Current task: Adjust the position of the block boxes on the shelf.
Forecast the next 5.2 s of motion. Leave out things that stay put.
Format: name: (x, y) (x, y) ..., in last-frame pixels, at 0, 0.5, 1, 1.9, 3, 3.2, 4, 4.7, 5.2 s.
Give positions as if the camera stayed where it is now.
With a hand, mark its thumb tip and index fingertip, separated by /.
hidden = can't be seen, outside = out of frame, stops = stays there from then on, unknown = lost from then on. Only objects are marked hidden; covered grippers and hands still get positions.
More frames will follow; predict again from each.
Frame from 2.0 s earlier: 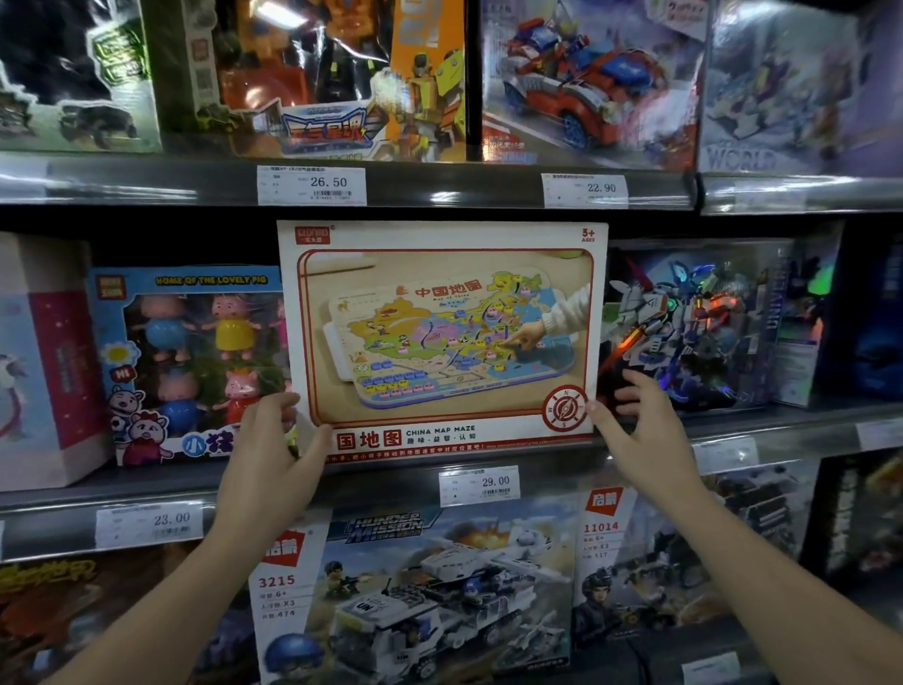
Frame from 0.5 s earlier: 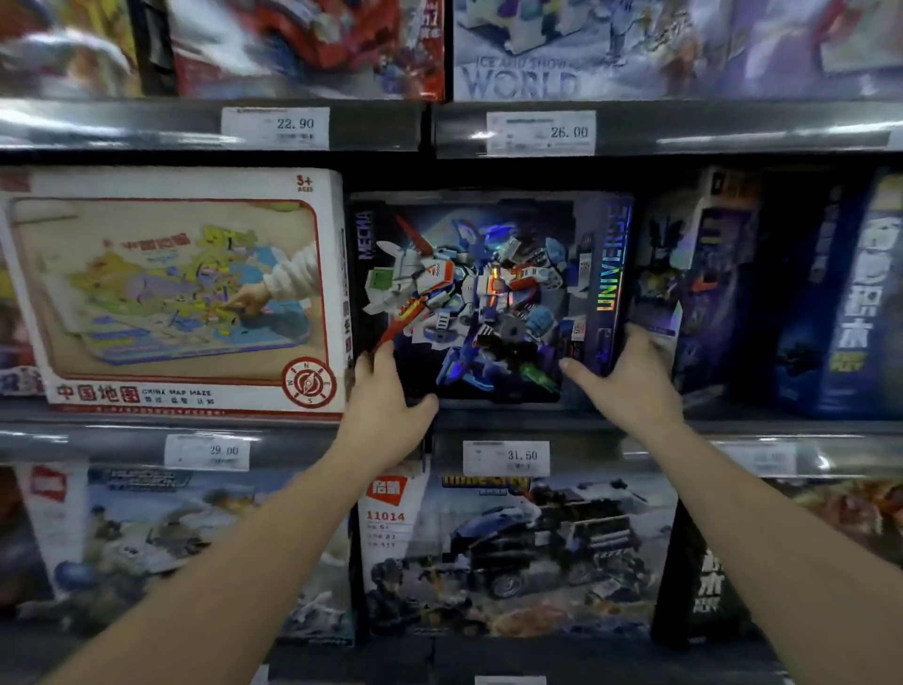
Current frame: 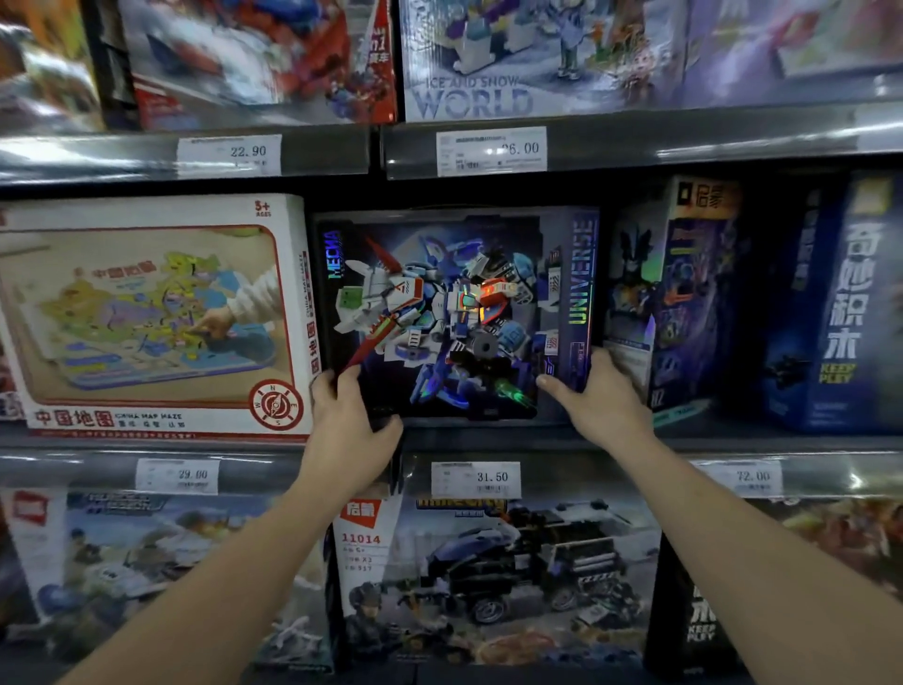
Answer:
purple Ultraman figure box: (674, 299) (674, 299) (674, 299) (674, 299) (674, 299) (674, 299) (696, 300) (685, 305) (686, 300)
left hand: (394, 414)/(357, 363) (396, 406)/(358, 364) (395, 406)/(371, 369) (378, 420)/(358, 384) (372, 435)/(345, 385) (396, 439)/(367, 386) (730, 391)/(668, 321) (674, 389)/(631, 346) (695, 388)/(637, 343)
right hand: (539, 373)/(575, 363) (564, 374)/(595, 359) (573, 381)/(610, 369) (580, 394)/(614, 376) (575, 410)/(616, 377) (604, 402)/(643, 373) (772, 352)/(783, 311) (730, 349)/(750, 300) (710, 367)/(743, 323)

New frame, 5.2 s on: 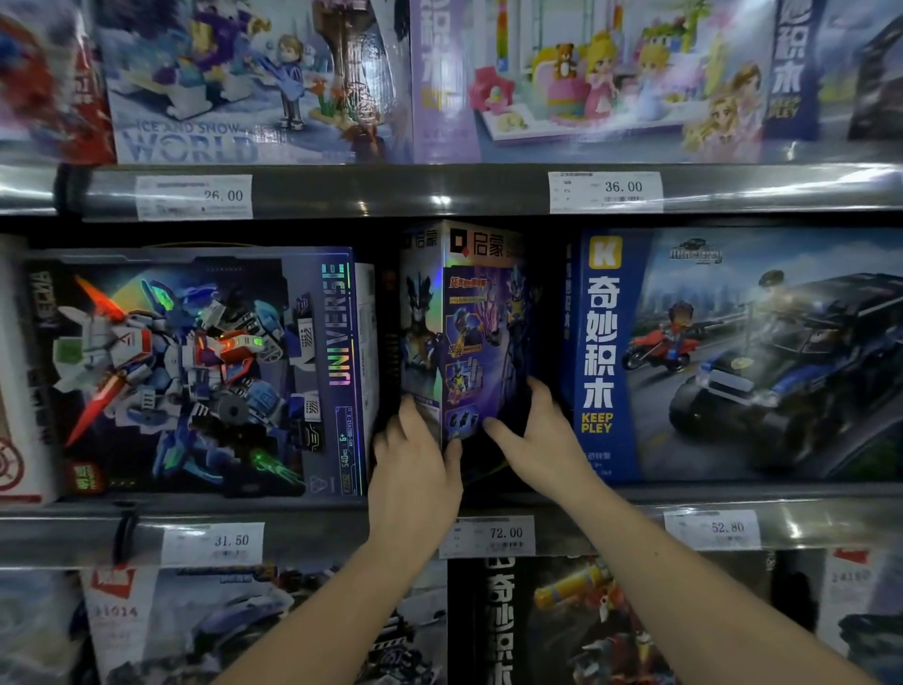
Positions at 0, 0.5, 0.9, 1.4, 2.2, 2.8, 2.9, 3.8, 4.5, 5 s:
blue police truck block box: (751, 356) (751, 356) (751, 356) (751, 356) (751, 356) (751, 356) (751, 356) (751, 356) (730, 354) (721, 355)
left hand: (457, 438)/(407, 391) (448, 438)/(402, 387) (425, 445)/(387, 393) (398, 465)/(391, 375) (402, 487)/(387, 408) (409, 488)/(397, 418) (408, 490)/(395, 419) (496, 510)/(485, 449) (648, 471)/(585, 415) (642, 473)/(587, 417)
right hand: (485, 415)/(531, 369) (474, 415)/(518, 365) (490, 410)/(529, 362) (496, 400)/(545, 364) (509, 422)/(556, 379) (505, 433)/(550, 392) (503, 436)/(549, 392) (635, 463)/(661, 433) (867, 442)/outside (859, 433)/outside

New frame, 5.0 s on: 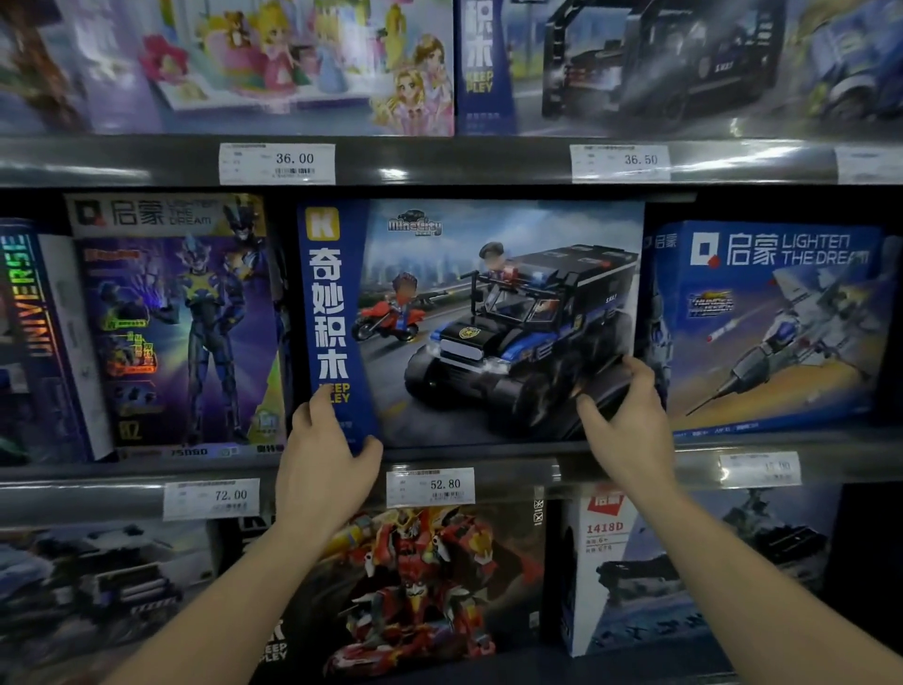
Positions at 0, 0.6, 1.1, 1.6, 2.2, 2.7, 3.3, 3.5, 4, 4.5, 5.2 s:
blue police truck block box: (473, 325) (476, 326) (477, 324) (472, 327) (445, 326) stops
blue fighter jet block box: (769, 328) (769, 328) (769, 328) (769, 328) (769, 328) (764, 332) (740, 334) (746, 335) (758, 334) (770, 333) (773, 330)
left hand: (371, 437)/(328, 385) (351, 451)/(317, 389) (350, 450)/(314, 389) (344, 463)/(316, 399) (563, 452)/(543, 385) (749, 435)/(703, 363) (717, 432)/(667, 366) (713, 430)/(660, 365) (709, 428)/(657, 365) (718, 433)/(663, 368) (717, 441)/(664, 372)
right hand: (581, 395)/(627, 359) (596, 401)/(634, 362) (592, 408)/(634, 364) (597, 426)/(634, 370) (763, 421)/(784, 382) (880, 386)/outside (862, 392)/(883, 363) (872, 396)/(898, 366) (901, 408)/outside outside outside

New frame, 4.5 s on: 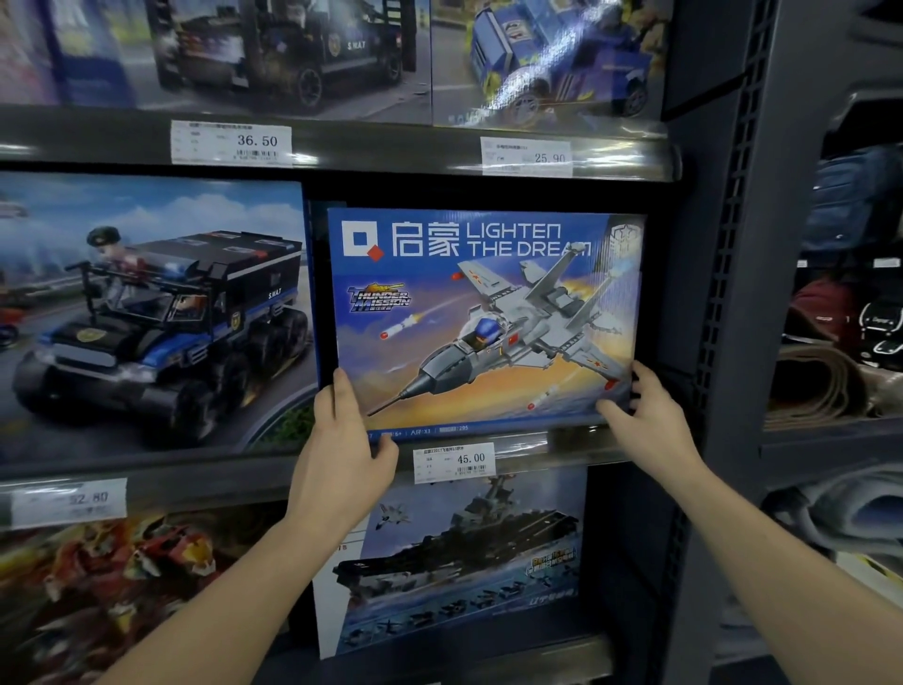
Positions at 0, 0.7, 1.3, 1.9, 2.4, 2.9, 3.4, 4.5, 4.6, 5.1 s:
blue fighter jet block box: (488, 325) (484, 320) (491, 359) stops
aircraft carrier block box: (454, 554) (454, 554) (454, 554) (454, 554) (452, 538) (453, 535) (467, 537) (474, 541) (476, 541) (483, 541)
left hand: (389, 428)/(337, 363) (388, 436)/(338, 367) (382, 467)/(362, 412) (344, 641)/(318, 582) (353, 655)/(322, 610) (348, 644)/(316, 615) (349, 656)/(322, 613) (353, 673)/(322, 626) (352, 673)/(321, 626) (331, 667)/(291, 627)
right hand: (600, 399)/(626, 358) (600, 414)/(627, 362) (606, 434)/(629, 397) (569, 578)/(587, 545) (555, 591)/(592, 550) (556, 599)/(578, 560) (571, 621)/(604, 581) (574, 623)/(607, 579) (575, 623)/(608, 580) (563, 628)/(572, 590)

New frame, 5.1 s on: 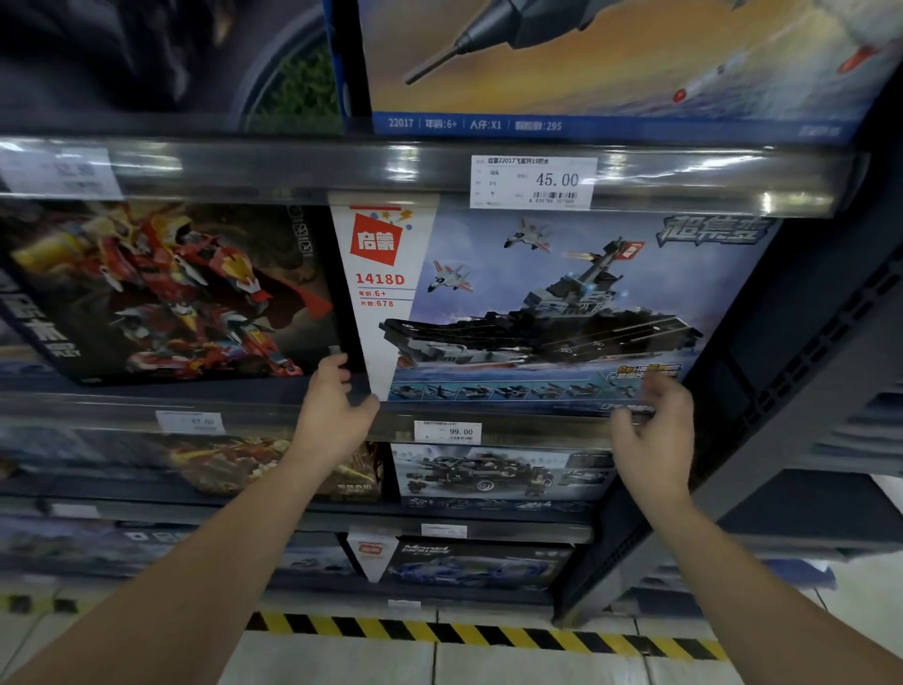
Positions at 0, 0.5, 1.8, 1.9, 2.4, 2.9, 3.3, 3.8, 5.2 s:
black box with red robot: (176, 294) (176, 294) (166, 286) (161, 288) (132, 295) (113, 295) (103, 296) (136, 300) outside
left hand: (378, 392)/(342, 354) (224, 397)/(191, 359) (88, 365)/(49, 328) (87, 365)/(50, 327) (76, 376)/(40, 338) (74, 380)/(31, 341) (70, 381)/(32, 339) (55, 384)/(20, 350) outside
right hand: (625, 407)/(647, 375) (393, 406)/(391, 371) (298, 360)/(355, 321) (296, 365)/(351, 324) (289, 386)/(345, 339) (295, 390)/(349, 342) (293, 390)/(346, 345) (276, 380)/(302, 342) outside

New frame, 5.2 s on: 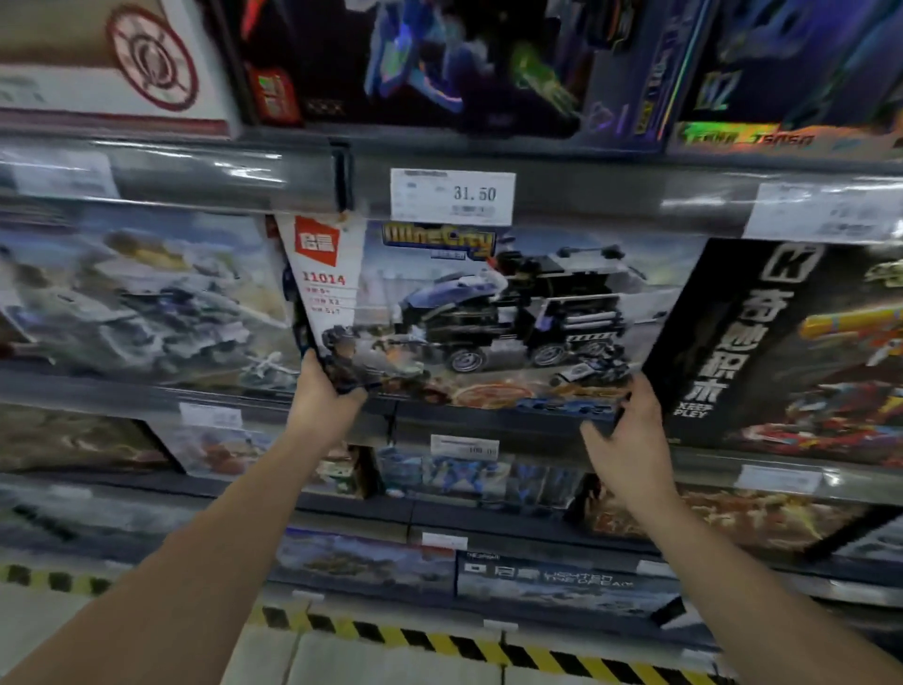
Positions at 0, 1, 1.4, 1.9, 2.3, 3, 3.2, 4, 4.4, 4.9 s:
MineCity police vehicle block box: (483, 318) (489, 316) (491, 320) (493, 324) (503, 329) stops
Thunder Mission white truck block box: (141, 304) (141, 304) (141, 304) (141, 304) (141, 304) (141, 304) (150, 297) (194, 298) (209, 299) (225, 297)
left hand: (362, 385)/(318, 346) (365, 390)/(337, 364) (365, 398)/(337, 370) (357, 410)/(332, 377) (300, 430)/(253, 390) (29, 382)/outside (31, 365)/outside (45, 362)/(26, 336) (45, 366)/(25, 331) (23, 408)/(20, 388)
right hand: (581, 416)/(634, 365) (596, 416)/(655, 385) (598, 420)/(657, 388) (585, 441)/(617, 408) (489, 448)/(496, 408) (237, 400)/(291, 349) (249, 382)/(310, 348) (261, 388)/(318, 347) (261, 393)/(317, 349) (261, 438)/(294, 406)

